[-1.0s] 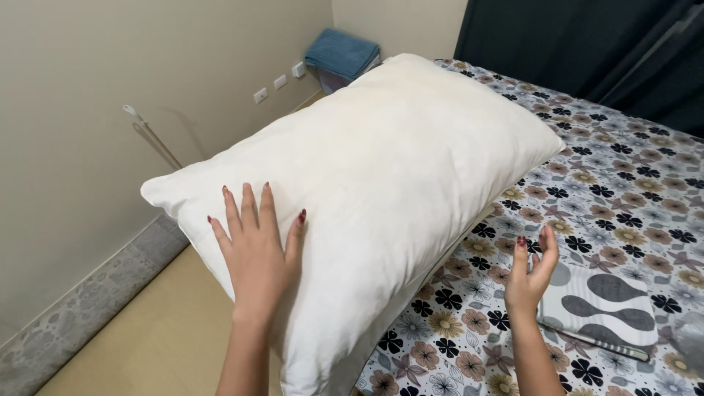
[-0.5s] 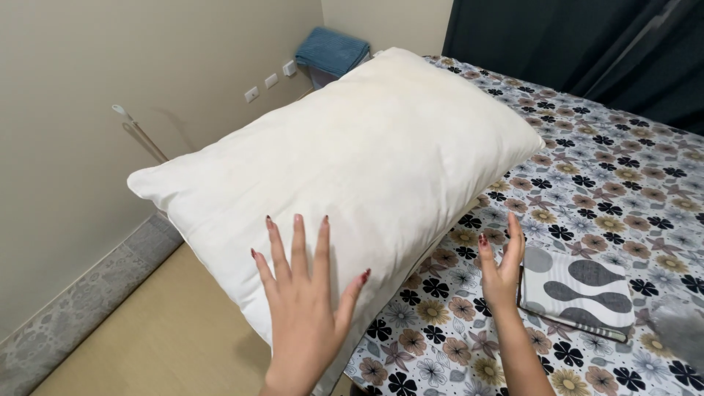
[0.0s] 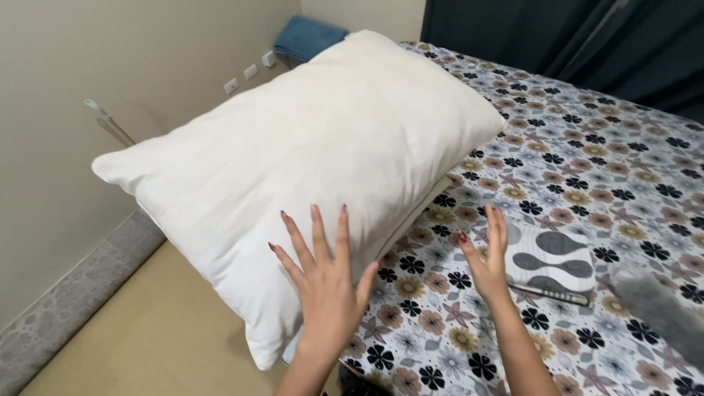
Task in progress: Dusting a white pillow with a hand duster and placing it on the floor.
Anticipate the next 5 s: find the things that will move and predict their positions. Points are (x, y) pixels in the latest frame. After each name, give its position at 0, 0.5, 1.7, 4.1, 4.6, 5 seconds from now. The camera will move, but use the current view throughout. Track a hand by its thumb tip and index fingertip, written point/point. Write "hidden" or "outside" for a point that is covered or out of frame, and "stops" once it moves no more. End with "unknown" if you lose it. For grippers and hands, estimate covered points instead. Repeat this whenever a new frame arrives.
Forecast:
white pillow: (303, 165) (303, 165) (335, 170) (30, 263) (77, 205) (104, 148)
left hand: (380, 263)/(343, 211) (279, 248)/(191, 239) (221, 254)/(211, 254) unknown
right hand: (463, 237)/(491, 205) (468, 221)/(472, 203) (499, 85)/(502, 93) (238, 211)/(244, 210) (254, 196)/(260, 206) (266, 209)/(274, 211)

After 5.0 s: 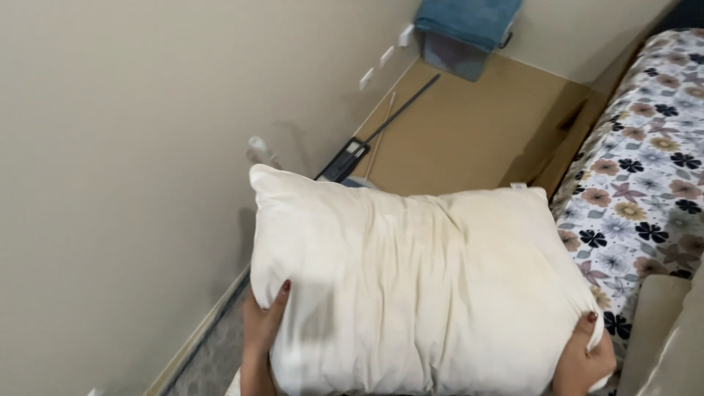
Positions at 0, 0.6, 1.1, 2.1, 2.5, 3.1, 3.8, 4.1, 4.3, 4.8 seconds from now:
white pillow: (424, 291) (481, 172) (494, 141) (539, 177) (544, 156) (543, 170) (557, 168) (552, 171) (545, 163) (507, 128)
left hand: (287, 283)/(274, 276) (382, 145)/(372, 153) (401, 117)/(398, 123) (458, 130)/(447, 141) (469, 128)/(452, 117) (501, 162)/(467, 139) (507, 152)/(471, 131) (501, 153)/(475, 129) (498, 151)/(468, 127) (470, 155)/(470, 123)
right hand: (587, 318)/(584, 311) (620, 198)/(606, 208) (609, 174)/(601, 183) (634, 244)/(615, 252) (598, 225)/(611, 234) (530, 198)/(548, 198) (529, 168)/(559, 152) (527, 167)/(558, 156) (532, 172)/(564, 161) (523, 235)/(545, 248)

